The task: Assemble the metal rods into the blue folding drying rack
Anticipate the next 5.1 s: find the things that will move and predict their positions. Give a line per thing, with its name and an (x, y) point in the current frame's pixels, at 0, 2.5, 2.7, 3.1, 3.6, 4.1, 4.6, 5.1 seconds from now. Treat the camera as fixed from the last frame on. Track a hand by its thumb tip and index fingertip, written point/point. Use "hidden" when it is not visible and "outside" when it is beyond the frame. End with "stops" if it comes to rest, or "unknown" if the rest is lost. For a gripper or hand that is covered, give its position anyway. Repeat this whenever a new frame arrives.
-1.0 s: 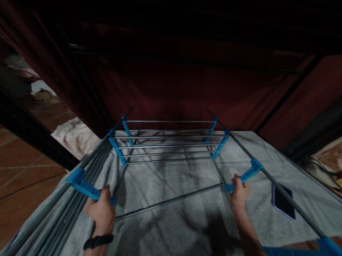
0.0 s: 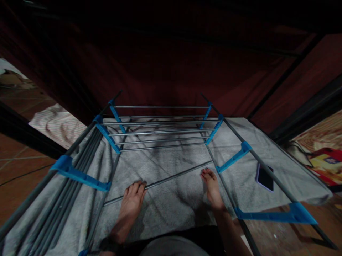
gray metal rod: (163, 181) (170, 180) (170, 181) (169, 181) (170, 183) (171, 183) (172, 178) (182, 177)
left hand: (142, 191)/(146, 184) (149, 187)/(154, 183) (150, 185)/(155, 182) (148, 185)/(153, 181) (148, 186)/(154, 181) (150, 187)/(156, 180) (150, 184)/(155, 179) (153, 186)/(157, 182)

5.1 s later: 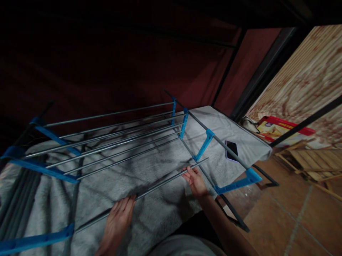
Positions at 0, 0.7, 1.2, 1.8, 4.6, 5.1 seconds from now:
gray metal rod: (158, 186) (157, 188) (159, 186) (157, 188) (156, 194) (156, 193)
left hand: (132, 205)/(137, 197) (130, 214)/(132, 207) (132, 219)/(133, 210) (130, 220)/(134, 208) (120, 215)/(123, 208) (127, 212)/(127, 212)
right hand: (188, 167)/(190, 168) (191, 162)/(192, 167) (186, 158)/(187, 162) (182, 161)/(185, 164) unknown

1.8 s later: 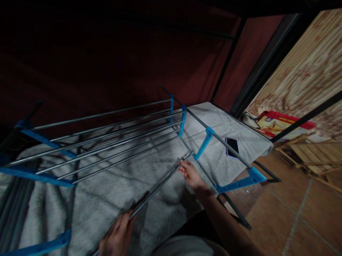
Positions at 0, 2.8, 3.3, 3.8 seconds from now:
gray metal rod: (156, 189) (155, 195) (155, 195) (152, 197)
left hand: (129, 223)/(133, 211) (119, 218)/(122, 211) (126, 215)/(126, 215) (121, 221)/(127, 212)

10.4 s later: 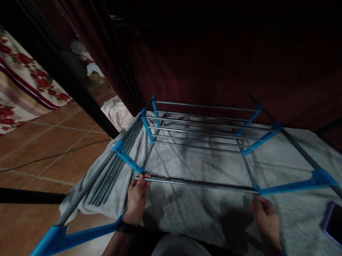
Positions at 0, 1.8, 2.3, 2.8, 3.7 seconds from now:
left hand: (144, 173)/(143, 177) (148, 172)/(149, 175) (150, 172)/(151, 177) (145, 180)/(141, 173) (144, 177)/(145, 174)
right hand: (251, 199)/(250, 198) (256, 199)/(271, 192) (187, 187)/(179, 179) (190, 186)/(179, 179) (190, 184)/(179, 178)

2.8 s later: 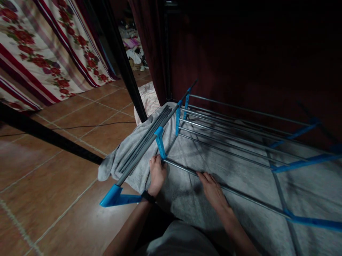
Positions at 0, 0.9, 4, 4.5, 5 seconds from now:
gray metal rod: (212, 181) (213, 181) (206, 177) (206, 176) (205, 174)
blue and gray drying rack: (216, 149) (216, 149) (221, 146) stops
right hand: (207, 183)/(196, 174) (206, 182)/(196, 173) (291, 220)/(288, 211) (290, 219)/(286, 209) (273, 213)/(275, 205)

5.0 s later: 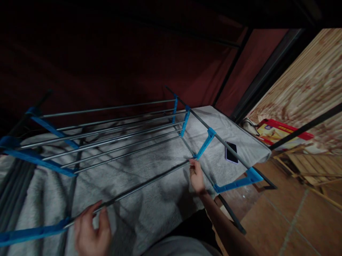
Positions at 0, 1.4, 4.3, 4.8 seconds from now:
right hand: (191, 167)/(190, 161) (182, 142)/(181, 135) (107, 111)/(103, 109) (99, 117)/(100, 119)

